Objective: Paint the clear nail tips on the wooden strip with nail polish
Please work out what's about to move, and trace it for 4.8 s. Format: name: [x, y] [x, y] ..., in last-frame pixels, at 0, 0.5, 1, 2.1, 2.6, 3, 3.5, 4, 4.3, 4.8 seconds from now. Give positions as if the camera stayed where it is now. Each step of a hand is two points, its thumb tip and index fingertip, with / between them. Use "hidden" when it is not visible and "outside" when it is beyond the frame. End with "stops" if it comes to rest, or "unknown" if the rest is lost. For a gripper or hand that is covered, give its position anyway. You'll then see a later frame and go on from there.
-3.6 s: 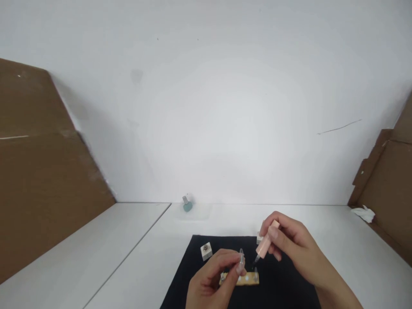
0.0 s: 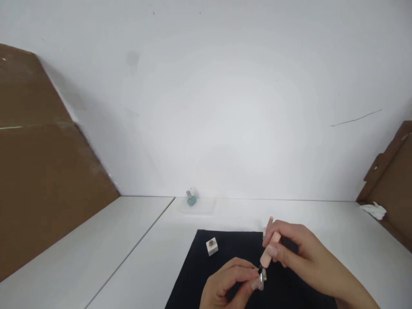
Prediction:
pink nail polish brush cap: [269, 251] [270, 248] [270, 249] [268, 244] [278, 225] [299, 214] [316, 217] [319, 218] [318, 218] [310, 218]
clear nail tip on a small stand: hidden [251, 269] hidden [262, 275] [261, 275] [263, 277] [264, 278] [259, 272] stops
right hand: [262, 237]/[267, 252] [267, 242]/[267, 250] [265, 241]/[265, 251] [263, 237]/[268, 252] [272, 217]/[273, 232] [299, 205]/[294, 216] [317, 207]/[308, 217] [319, 208]/[311, 221] [317, 208]/[310, 221] [308, 209]/[301, 219]

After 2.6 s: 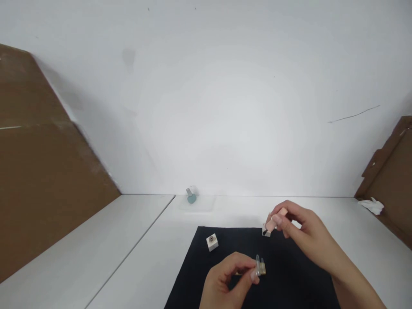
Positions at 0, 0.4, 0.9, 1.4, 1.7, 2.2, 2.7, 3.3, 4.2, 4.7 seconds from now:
pink nail polish brush cap: [276, 221] [296, 209] [312, 212] [315, 212] [314, 213] [306, 212] [300, 210] [304, 208] [296, 210] [274, 226]
clear nail tip on a small stand: hidden [210, 291] [210, 291] [210, 291] [210, 291] [210, 291] [210, 291] [215, 293] outside outside
right hand: [270, 212]/[271, 227] [296, 200]/[291, 211] [313, 202]/[304, 211] [315, 203]/[307, 215] [312, 203]/[306, 215] [304, 204]/[298, 213] [299, 202]/[295, 212] [302, 199]/[298, 208] [294, 204]/[292, 212] [272, 221]/[267, 224]

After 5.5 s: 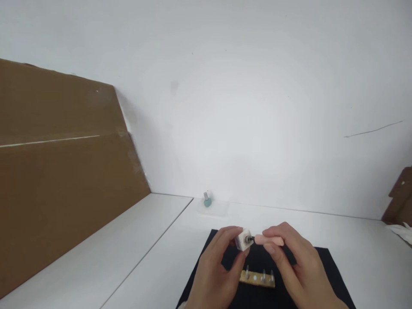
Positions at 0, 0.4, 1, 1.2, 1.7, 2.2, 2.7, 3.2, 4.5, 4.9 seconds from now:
pink nail polish brush cap: [267, 240] [267, 237] [269, 232] [269, 231] [272, 228] [273, 233] [275, 232] [272, 232] [275, 227] [277, 226]
white square nail polish bottle: [243, 240] [245, 242] [249, 241] [249, 241] [252, 237] [252, 244] [253, 242] [251, 240] [254, 233] [256, 235]
left hand: [240, 246]/[244, 233] [242, 247]/[247, 229] [249, 236]/[241, 218] [252, 223]/[249, 225] [254, 239]/[250, 216] [260, 222]/[259, 230] [259, 220]/[256, 221] [258, 220]/[256, 226] [260, 215]/[256, 217] [263, 219]/[258, 217]
right hand: [268, 242]/[261, 240] [268, 236]/[262, 237] [271, 223]/[265, 233] [271, 226]/[265, 232] [274, 220]/[268, 227] [274, 225]/[270, 237] [277, 220]/[271, 233] [273, 221]/[269, 236] [278, 222]/[272, 225] [280, 219]/[274, 223]

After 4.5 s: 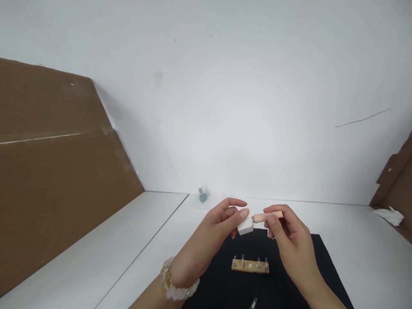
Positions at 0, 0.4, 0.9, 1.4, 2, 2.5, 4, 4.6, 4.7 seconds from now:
pink nail polish brush cap: [267, 216] [268, 215] [267, 215] [269, 214] [249, 241] [243, 244] [250, 235] stops
white square nail polish bottle: [245, 223] [247, 225] [240, 232] [219, 244] [222, 243] [223, 243] [230, 253] stops
left hand: [251, 206]/[248, 208] [253, 210]/[249, 208] [245, 219]/[240, 214] [227, 247]/[222, 242] [225, 252]/[223, 235] [225, 251]/[227, 238] [242, 240]/[241, 252] [244, 238]/[243, 249] [243, 236]/[242, 250]
right hand: [269, 211]/[264, 215] [271, 208]/[265, 213] [269, 204]/[264, 215] [273, 202]/[267, 212] [248, 240]/[244, 241] [241, 245]/[236, 245] [247, 221]/[247, 238] stops

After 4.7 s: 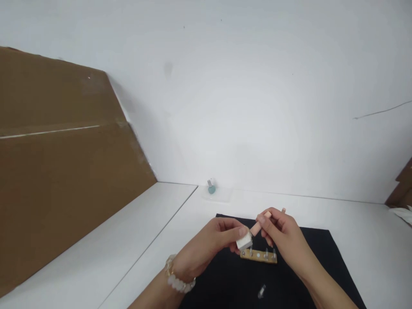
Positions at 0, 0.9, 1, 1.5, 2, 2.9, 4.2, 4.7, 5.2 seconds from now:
pink nail polish brush cap: [259, 225] [271, 210] [273, 208] [279, 205] [279, 206] [274, 224] [265, 226] [267, 230] [268, 223]
white square nail polish bottle: [244, 239] [231, 221] stops
clear nail tip on a small stand: [262, 292] [262, 292] [262, 292] [262, 292] [262, 292] [258, 238] [256, 248] [254, 245] [258, 248]
left hand: [254, 227]/[252, 240] [234, 222]/[232, 219] [232, 219]/[230, 218] [226, 228]/[224, 217] [255, 301]/[260, 289] [258, 240]/[261, 247] [256, 247]/[259, 256] [254, 244]/[256, 252] [257, 245]/[260, 254]
right hand: [257, 212]/[258, 229] [271, 200]/[268, 212] [274, 199]/[270, 210] [280, 195]/[274, 206] [283, 195]/[277, 205] [275, 211]/[270, 224] [264, 218]/[263, 230] [259, 221]/[267, 237] [260, 212]/[272, 230]

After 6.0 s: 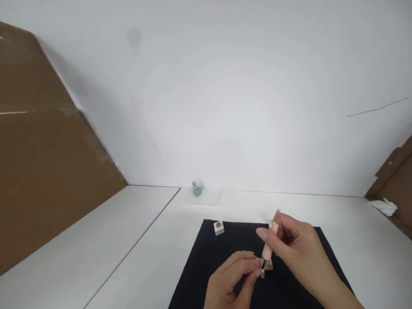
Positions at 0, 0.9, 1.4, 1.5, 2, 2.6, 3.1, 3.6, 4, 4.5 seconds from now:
pink nail polish brush cap: [270, 243] [270, 247] [277, 227] [278, 222] [266, 244] [276, 230] [275, 241] [271, 254] [273, 258] [273, 245]
clear nail tip on a small stand: [261, 270] [264, 268] [260, 266] [256, 263] [255, 265] [257, 262] [257, 261] [258, 264] [263, 268] [265, 269]
left hand: [260, 265]/[266, 272] [254, 268]/[265, 272] [268, 267]/[263, 271] [266, 262]/[260, 266] [264, 259]/[259, 267] [266, 261]/[263, 270] [267, 262]/[263, 271] [262, 264]/[260, 276] [261, 268]/[268, 276] [263, 270]/[271, 276]
right hand: [256, 227]/[275, 248] [257, 230]/[276, 254] [270, 212]/[276, 234] [275, 207]/[273, 222] [265, 234]/[263, 244] [273, 225]/[271, 235] [272, 234]/[271, 247] [270, 241]/[270, 255] [271, 246]/[272, 259] [273, 237]/[273, 253]

